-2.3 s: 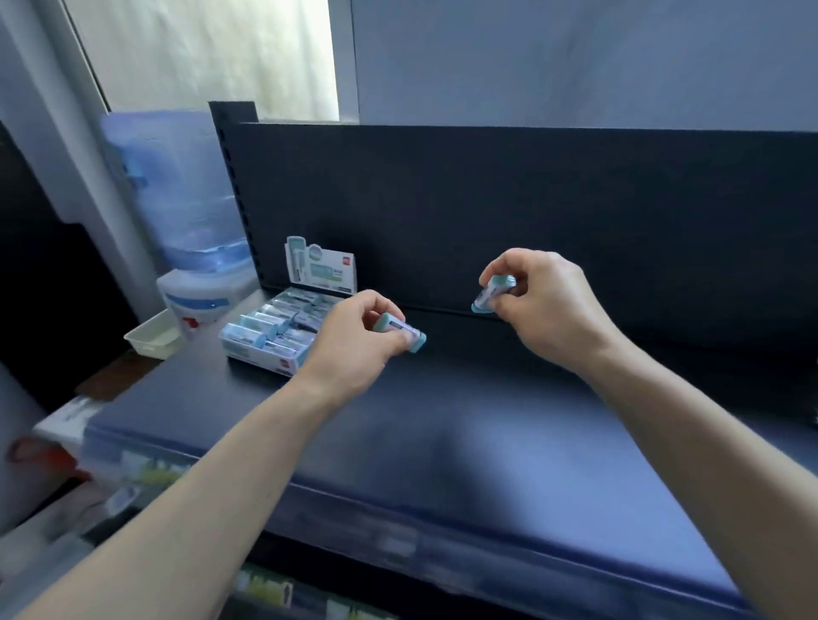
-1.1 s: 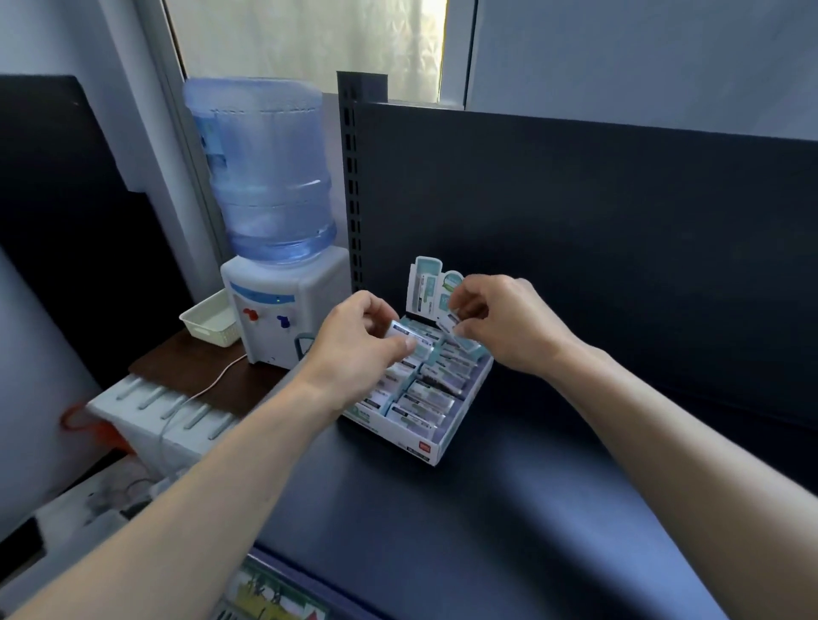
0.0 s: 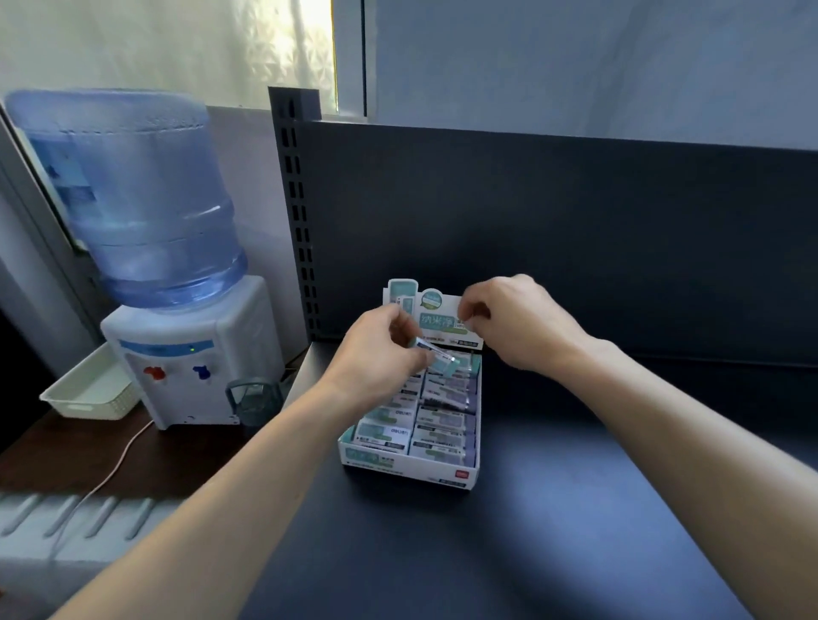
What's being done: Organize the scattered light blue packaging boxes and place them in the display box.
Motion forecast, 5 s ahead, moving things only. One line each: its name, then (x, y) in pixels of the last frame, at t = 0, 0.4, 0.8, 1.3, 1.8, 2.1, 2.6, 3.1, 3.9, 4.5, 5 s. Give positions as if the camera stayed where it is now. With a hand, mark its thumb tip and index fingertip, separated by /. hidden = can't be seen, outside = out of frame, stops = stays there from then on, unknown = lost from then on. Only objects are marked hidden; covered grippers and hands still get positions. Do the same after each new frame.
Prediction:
light blue packaged eraser: (438, 357) (456, 379) hidden hidden hidden hidden hidden hidden hidden hidden hidden
light blue packaged eraser: hidden hidden hidden hidden outside outside outside outside (524, 464) (405, 383) (401, 377)
light blue packaged eraser: hidden hidden hidden outside outside outside outside outside (634, 401) (465, 381) (453, 378)
left hand: (435, 354)/(421, 342) (442, 358)/(436, 364) (461, 346)/(461, 338) outside outside outside outside outside (528, 462)/(528, 455) (410, 376)/(402, 371) (404, 369)/(398, 365)
right hand: (478, 309)/(462, 315) (509, 318)/(496, 321) (541, 329)/(531, 334) outside outside outside outside outside (592, 369)/(602, 368) (471, 368)/(468, 366) (460, 372)/(444, 365)

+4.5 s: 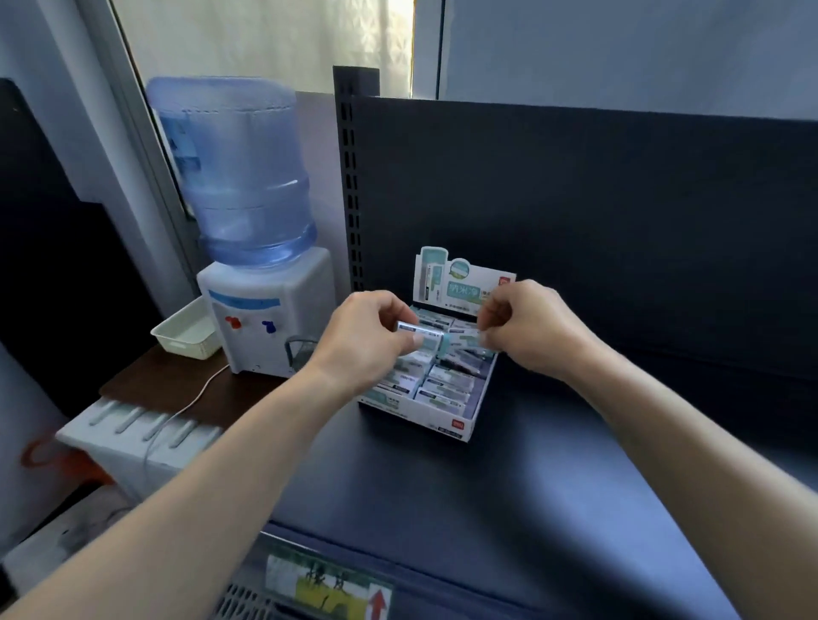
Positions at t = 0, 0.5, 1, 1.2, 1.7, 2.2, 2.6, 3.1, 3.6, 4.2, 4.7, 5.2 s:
light blue packaged eraser: (419, 337) (419, 334) (418, 330) (434, 342) (441, 357) (448, 362) (458, 371) hidden hidden hidden hidden hidden
left hand: (425, 332)/(418, 325) (423, 327)/(418, 322) (420, 323)/(416, 317) (437, 338)/(433, 331) (436, 348)/(437, 343) (444, 355)/(445, 348) (462, 362)/(455, 354) (628, 344)/(630, 352) outside outside outside outside
right hand: (487, 335)/(482, 331) (477, 339)/(464, 331) (478, 339)/(462, 335) (477, 343)/(466, 336) (464, 348)/(457, 338) (477, 341)/(464, 337) (491, 318)/(486, 324) (655, 369)/(657, 377) outside outside outside outside

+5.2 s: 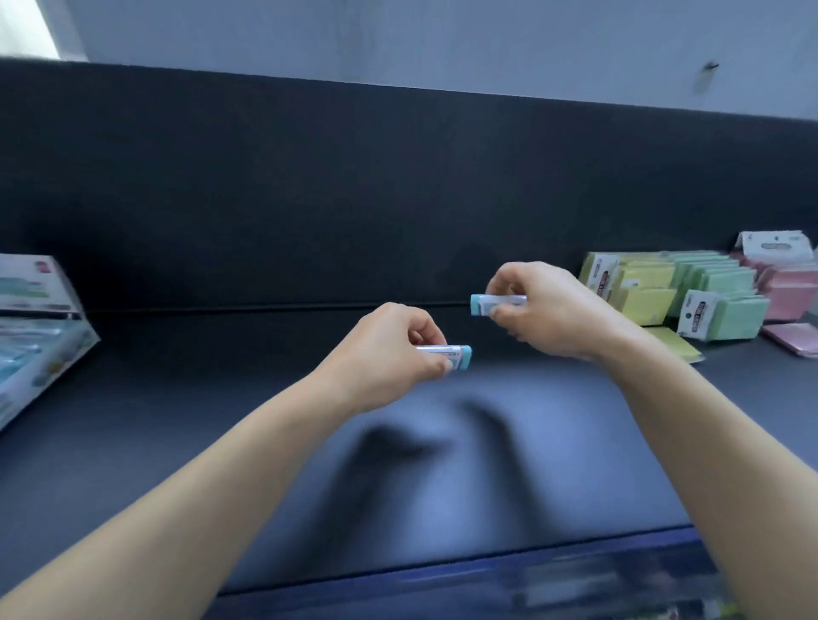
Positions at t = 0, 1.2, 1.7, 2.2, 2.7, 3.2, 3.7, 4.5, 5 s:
light blue packaged eraser: (6, 350) (6, 350) (6, 350) (6, 350) (6, 350) (6, 350) (6, 350) (9, 351) outside
light blue packaged eraser: (444, 355) outside outside outside outside stops
light blue packaged eraser: (497, 304) outside outside outside outside outside stops
left hand: (452, 360)/(445, 359) outside outside outside outside outside outside outside outside
right hand: (492, 303)/(487, 306) outside outside outside outside outside (12, 319)/(1, 328) (4, 341)/(39, 338) (2, 354)/(21, 352)

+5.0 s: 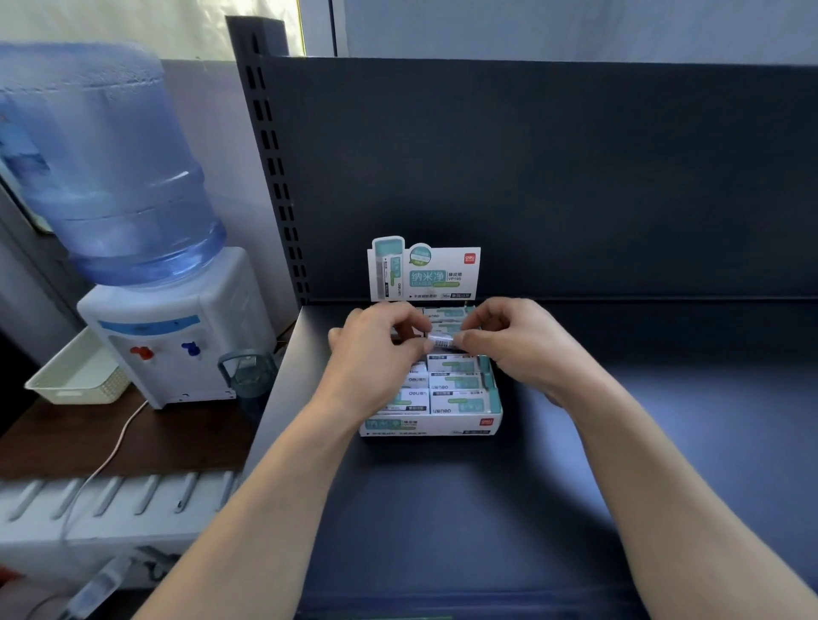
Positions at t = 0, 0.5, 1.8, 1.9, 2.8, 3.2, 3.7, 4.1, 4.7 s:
light blue packaged eraser: (444, 340) (456, 343) (472, 318) (472, 316) (468, 318) (467, 324) (463, 332) (458, 336) (452, 349)
left hand: (436, 330)/(434, 331) (443, 329)/(441, 325) (439, 346)/(436, 351) (438, 344)/(436, 348) (437, 344)/(437, 348) (442, 344)/(432, 346) (427, 342)/(435, 345) (429, 345)/(437, 340) (416, 363)/(411, 357)
right hand: (452, 337)/(460, 335) (473, 313)/(471, 319) (468, 311)/(466, 315) (468, 306)/(467, 311) (467, 307)/(465, 313) (466, 315)/(464, 319) (460, 325)/(457, 328) (460, 328)/(459, 332) (451, 329)/(465, 338)

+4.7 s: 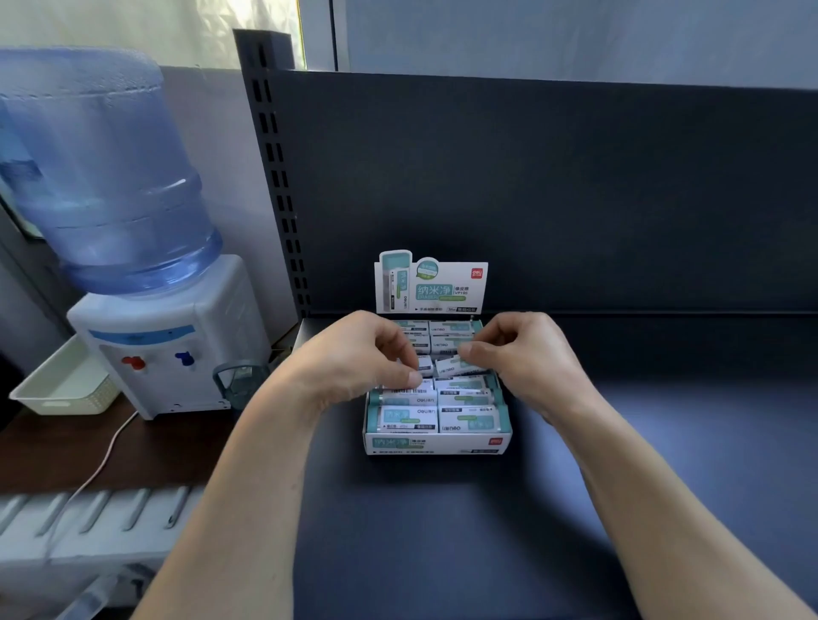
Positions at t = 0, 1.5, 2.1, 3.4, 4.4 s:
light blue packaged eraser: (459, 366) (456, 383) hidden hidden hidden
left hand: (423, 380)/(418, 374) (422, 380)/(414, 369) (419, 409)/(426, 410) (469, 387)/(442, 390) (394, 326)/(392, 307)
right hand: (457, 345)/(472, 354) (452, 385)/(461, 386) (452, 379)/(465, 382) (456, 339)/(481, 351) (466, 314)/(475, 336)

